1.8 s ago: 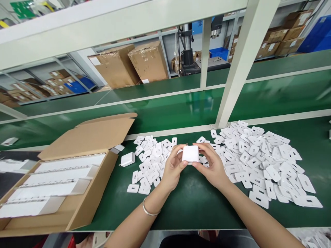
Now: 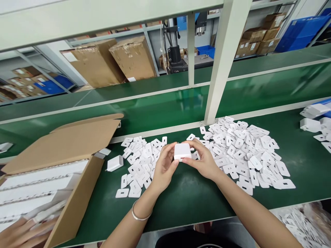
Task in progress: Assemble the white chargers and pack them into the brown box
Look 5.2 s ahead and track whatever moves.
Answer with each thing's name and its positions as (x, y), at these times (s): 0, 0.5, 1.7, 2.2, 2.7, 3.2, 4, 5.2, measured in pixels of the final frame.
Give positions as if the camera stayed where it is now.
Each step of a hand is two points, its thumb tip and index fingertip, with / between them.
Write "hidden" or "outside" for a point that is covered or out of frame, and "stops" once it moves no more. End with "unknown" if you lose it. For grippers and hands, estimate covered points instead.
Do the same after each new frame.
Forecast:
white charger: (182, 151) (179, 153) (174, 151) (167, 139) (177, 116) (170, 140) (63, 184) (53, 203)
white charger: hidden (126, 123) (126, 123) (126, 123) (185, 115) (181, 137) (174, 135) (174, 135)
left hand: (177, 159)/(177, 144) (173, 157)/(176, 147) (174, 151)/(171, 144) (170, 139)/(167, 131) (179, 119)/(176, 114) (175, 142)/(172, 136) (60, 187)/(58, 176) (55, 204)/(48, 201)
right hand: (181, 158)/(181, 146) (181, 157)/(179, 149) (187, 155)/(179, 141) (191, 151)/(187, 147) (186, 156)/(185, 153) (192, 150)/(190, 147) (190, 147)/(190, 144) (190, 147)/(190, 144)

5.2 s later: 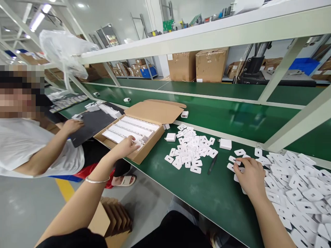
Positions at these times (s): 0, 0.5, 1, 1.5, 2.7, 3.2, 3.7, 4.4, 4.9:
white charger: (139, 143) (140, 144) (142, 144) (144, 138) (142, 141) hidden hidden hidden hidden
white charger: (185, 114) (185, 114) (185, 114) (185, 114) (185, 114) (204, 121) (221, 127) (232, 154) (236, 155)
left hand: (140, 144)/(137, 140) (135, 149)/(138, 144) (139, 147)/(138, 146) (145, 140)/(144, 135) (142, 142)/(148, 139) unknown
right hand: (236, 163)/(235, 160) (199, 165)/(195, 159) (133, 164)/(138, 148) (135, 163)/(138, 149) (132, 167)/(140, 147) (248, 123)/(256, 120) (220, 131)/(226, 125) (246, 158)/(252, 160) (247, 163)/(246, 162)

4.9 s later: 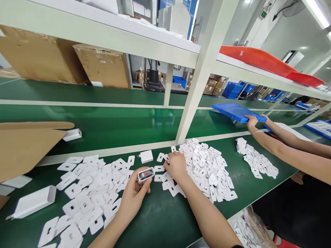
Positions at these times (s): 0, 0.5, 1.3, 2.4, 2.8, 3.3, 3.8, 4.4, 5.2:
white charger: (146, 174) (144, 175) (109, 183) (102, 185) (106, 190) (105, 189) (112, 184) (112, 183) (110, 186)
white slotted charger cover: hidden (168, 158) (147, 167) (137, 177) (140, 181) (141, 180) (141, 178) stops
left hand: (151, 176)/(149, 170) (147, 177)/(148, 171) (129, 174)/(143, 171) unknown
right hand: (168, 160)/(168, 159) (167, 158)/(165, 153) (153, 170)/(149, 158) (147, 177)/(138, 169) (143, 175)/(141, 171) (145, 173)/(142, 168) (144, 171)/(142, 170) (142, 173)/(142, 169) (142, 175)/(143, 167)

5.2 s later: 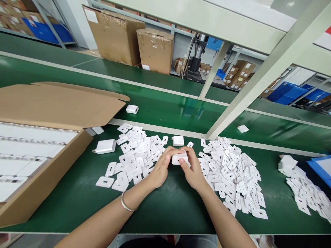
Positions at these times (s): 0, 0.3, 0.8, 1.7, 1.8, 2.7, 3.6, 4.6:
white charger: (179, 158) (179, 159) (178, 153) outside outside outside outside outside
left hand: (170, 155)/(184, 153) (176, 161)/(182, 152) (179, 153)/(176, 146) outside outside outside outside outside
right hand: (179, 158)/(179, 151) (182, 159)/(179, 150) (180, 160)/(184, 142) (186, 149)/(185, 144) (185, 149)/(184, 144) outside/(3, 194) (5, 198)/(3, 186) outside

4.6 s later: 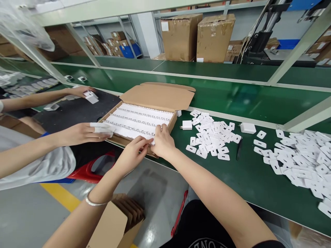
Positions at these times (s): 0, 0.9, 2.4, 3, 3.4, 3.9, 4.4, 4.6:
white charger: (153, 141) (159, 134) hidden hidden hidden hidden hidden hidden
white charger: hidden (197, 98) (197, 98) (197, 98) (257, 112) (266, 146) (251, 146) (251, 145)
white slotted charger cover: (261, 134) (261, 134) (261, 134) (261, 134) (261, 134) (261, 134) (265, 140) (265, 141)
left hand: (146, 145)/(153, 142) (155, 140)/(164, 129) (156, 134)/(163, 117) (153, 155)/(158, 136) unknown
right hand: (153, 145)/(152, 131) (152, 160)/(160, 150) (152, 159)/(159, 150) (212, 123)/(214, 119) (251, 112)/(254, 109) (268, 142)/(260, 131) (267, 142)/(264, 139) (265, 143)/(266, 141)

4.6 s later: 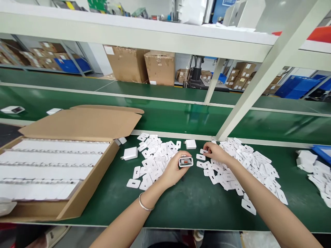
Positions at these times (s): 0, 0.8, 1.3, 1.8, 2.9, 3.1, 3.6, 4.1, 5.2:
white charger: (186, 162) (184, 161) (185, 160) (190, 161) (189, 162) (189, 162) (190, 160) (189, 156) (48, 189)
white slotted charger cover: (204, 151) (190, 160) (186, 161) (190, 166) (188, 167) (189, 167) (194, 161) hidden hidden
left hand: (188, 165)/(191, 157) (181, 154)/(188, 159) (182, 158)/(188, 155) (188, 163)/(193, 155) (186, 164)/(193, 157) (185, 163)/(194, 158) (188, 159)/(196, 154) (184, 150)/(191, 140) (37, 199)/(35, 182)
right hand: (204, 153)/(204, 150) (187, 160)/(183, 155) (191, 154)/(184, 150) (195, 158)/(189, 155) (189, 164)/(188, 157) (190, 163)/(188, 157) (195, 155)/(190, 155) (189, 159)/(192, 147) (177, 168)/(176, 166)

